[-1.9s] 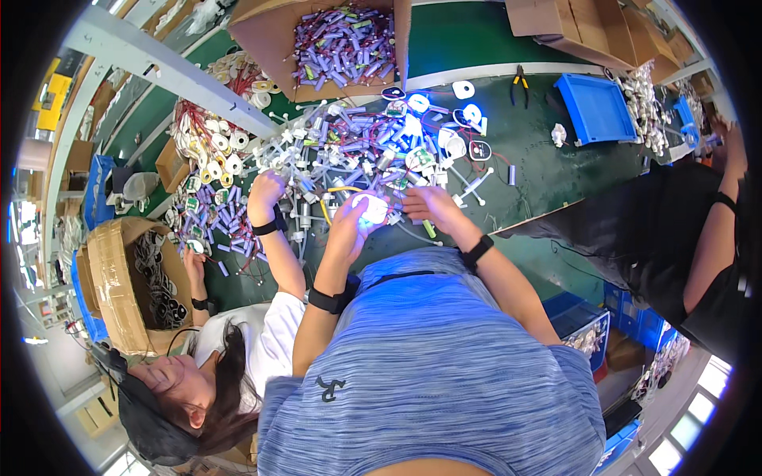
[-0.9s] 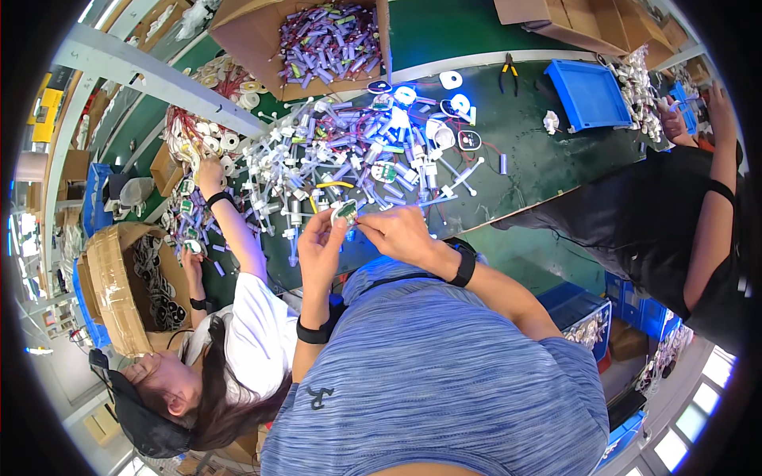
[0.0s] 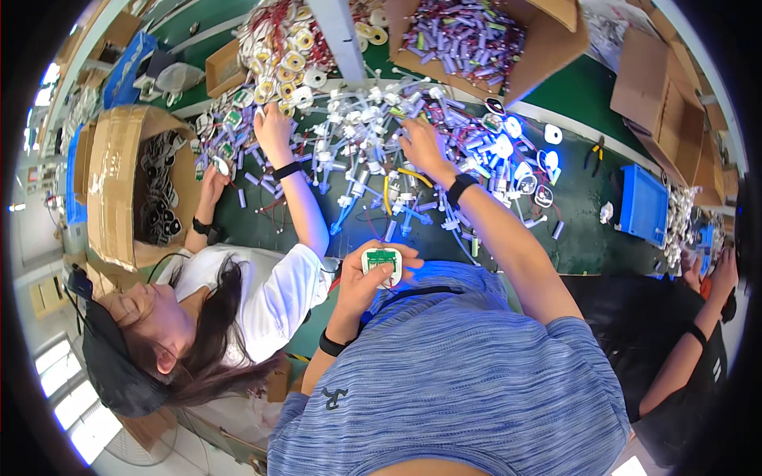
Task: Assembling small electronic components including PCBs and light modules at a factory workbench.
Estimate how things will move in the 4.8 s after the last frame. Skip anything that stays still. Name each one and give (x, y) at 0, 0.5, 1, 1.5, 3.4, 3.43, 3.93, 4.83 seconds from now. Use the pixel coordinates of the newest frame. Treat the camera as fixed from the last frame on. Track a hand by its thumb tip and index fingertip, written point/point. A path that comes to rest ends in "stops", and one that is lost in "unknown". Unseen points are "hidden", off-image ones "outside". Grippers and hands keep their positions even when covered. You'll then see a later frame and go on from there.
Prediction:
white cap with green circuit board: (381, 264) (389, 255) (407, 269) (380, 265) (445, 268) stops
small pump motor with clear tubes: hidden (437, 147) (445, 209) (394, 258) (477, 275) stops
left hand: (393, 262)/(398, 257) (412, 259)/(414, 252) (412, 240)/(432, 242) (357, 232)/(401, 224) (451, 257)/(452, 258) (451, 257)/(451, 257) (452, 263)/(452, 258) (457, 268)/(455, 262)
right hand: (404, 137)/(404, 127) (444, 131)/(447, 121) (475, 202)/(484, 193) (430, 301)/(430, 292) (479, 297)/(489, 274) stops

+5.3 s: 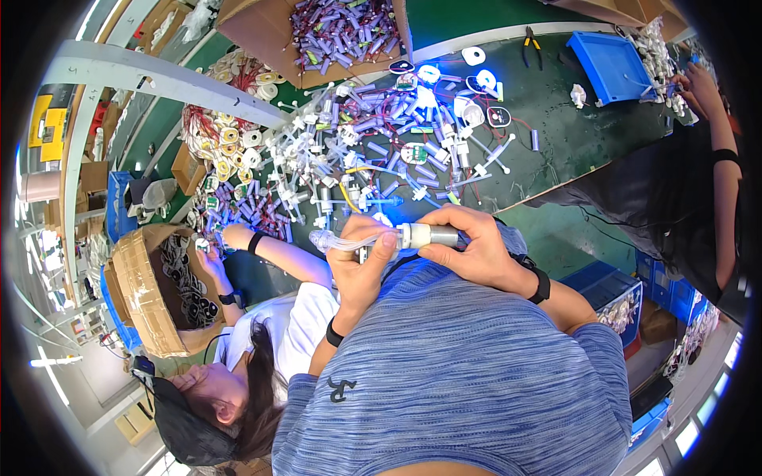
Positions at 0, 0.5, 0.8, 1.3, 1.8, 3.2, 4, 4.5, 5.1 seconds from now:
white cap with green circuit board: (376, 244) (369, 236) (366, 218) (412, 240) (411, 239) (397, 222) (411, 228) (414, 236) (399, 153)
small pump motor with clear tubes: (413, 236) (410, 221) (426, 171) (436, 159) (439, 196) (430, 197) hidden hidden hidden
left hand: (394, 238)/(391, 233) (394, 224)/(391, 218) (388, 208)/(385, 194) (441, 235)/(433, 238) (443, 234)/(439, 239) (386, 192)/(411, 188) (390, 204)/(409, 212) (392, 216)/(410, 220) (404, 163)/(405, 150)
right hand: (423, 255)/(425, 229) (418, 236)/(420, 215) (446, 174)/(426, 188) (443, 161)/(423, 168) (453, 203)/(451, 206) (438, 223)/(442, 217) (430, 231)/(434, 227) (425, 241)/(433, 238) (428, 173)/(421, 166)

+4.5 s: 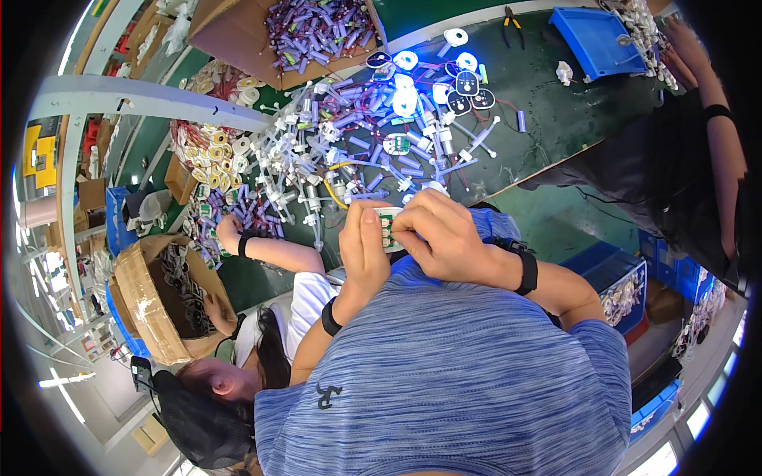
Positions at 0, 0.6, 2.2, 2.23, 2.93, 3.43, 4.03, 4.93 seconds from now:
white cap with green circuit board: (388, 228) (359, 145) (280, 135) (280, 133) (445, 68) (576, 61) (578, 67) (580, 69)
small pump motor with clear tubes: hidden hidden (358, 166) (359, 165) (512, 105) (586, 91) (583, 82) (584, 83)
left hand: (364, 209)/(385, 211) (364, 154)/(366, 141) (261, 150)/(274, 132) (260, 148)/(273, 131) (433, 72)/(445, 62) (577, 63)/(575, 62) (579, 64)/(577, 68) (581, 67)/(581, 71)
right hand: (400, 232)/(406, 229) (391, 162)/(383, 156) (414, 202)/(407, 184) (418, 207)/(409, 188) (570, 114)/(566, 106) (610, 70)/(608, 66) (601, 71)/(597, 65) (601, 69)/(597, 63)

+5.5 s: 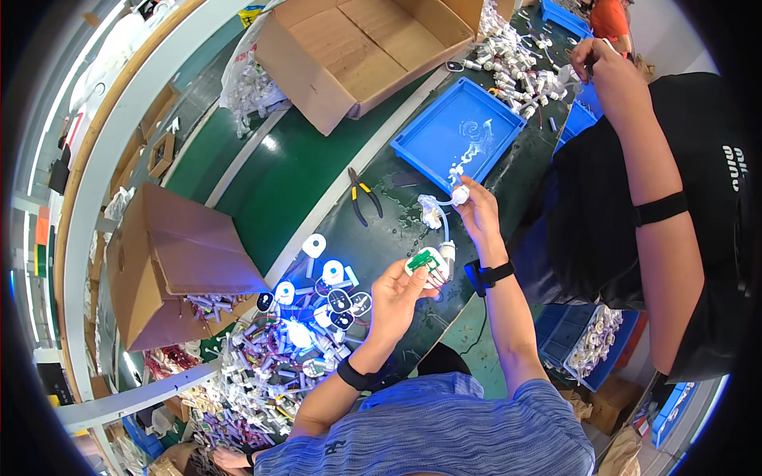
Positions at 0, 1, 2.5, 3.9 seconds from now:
white cap with green circuit board: (426, 267) (427, 271) (438, 338) (473, 431)
small pump motor with clear tubes: (446, 246) (447, 248) (458, 301) (487, 421)
left hand: (423, 269)/(429, 263) (424, 273)/(430, 267) (435, 344)/(442, 332) (473, 430)/(474, 431)
right hand: (466, 185)/(462, 179) (465, 183)/(461, 176) (477, 220)/(471, 208) (517, 410)/(514, 405)

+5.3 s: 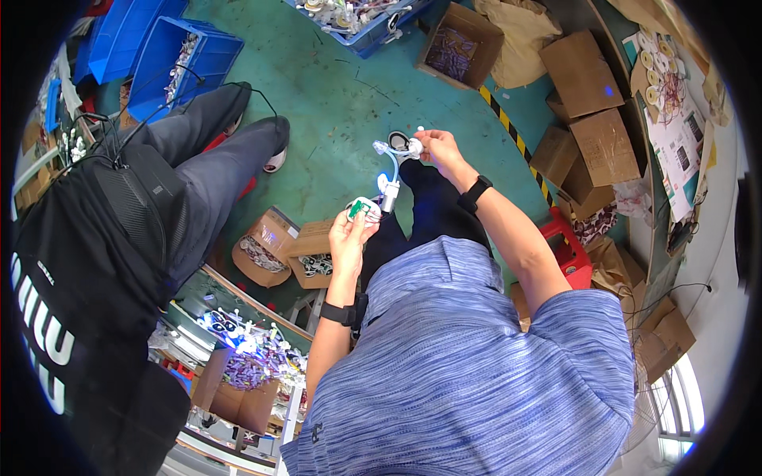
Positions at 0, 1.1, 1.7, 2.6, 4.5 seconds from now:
white cap with green circuit board: (363, 212) (280, 141) outside (159, 45) hidden
small pump motor with clear tubes: (392, 187) (340, 139) (235, 46) (173, 58) hidden
left hand: (360, 213)/(364, 209) (271, 144)/(279, 137) (200, 86)/(203, 65) (201, 166)/(212, 168) (341, 242)/(353, 250)
right hand: (420, 139)/(414, 136) (359, 139)/(343, 130) (212, 23)/(219, 28) (166, 59)/(167, 61) (289, 47)/(290, 48)

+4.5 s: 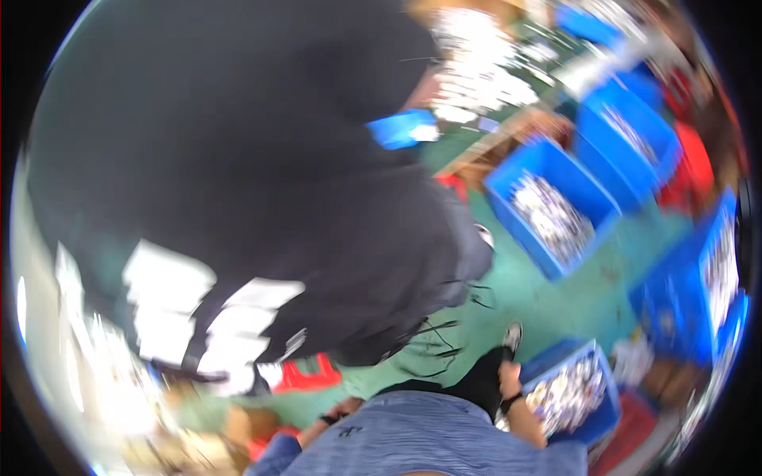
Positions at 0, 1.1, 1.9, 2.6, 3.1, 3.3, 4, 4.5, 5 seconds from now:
white cap with green circuit board: hidden hidden (267, 256) (275, 260) (262, 247) (242, 235) (215, 283) (212, 287) (209, 286)
left hand: (320, 414)/(316, 413) (306, 404)/(313, 408) (259, 299)/(258, 297) (245, 299)/(250, 298) (245, 288)/(249, 287) (246, 288)/(250, 286) (216, 282)/(224, 273) (206, 284)/(214, 281) (201, 284)/(206, 283)
right hand: (503, 365)/(500, 369) (297, 338)/(300, 341) (281, 296)/(283, 297) (275, 257)/(278, 253) (261, 251)/(261, 243) (242, 231)/(240, 222) (210, 280)/(210, 275) (254, 256)/(256, 256) (251, 274)/(252, 274)

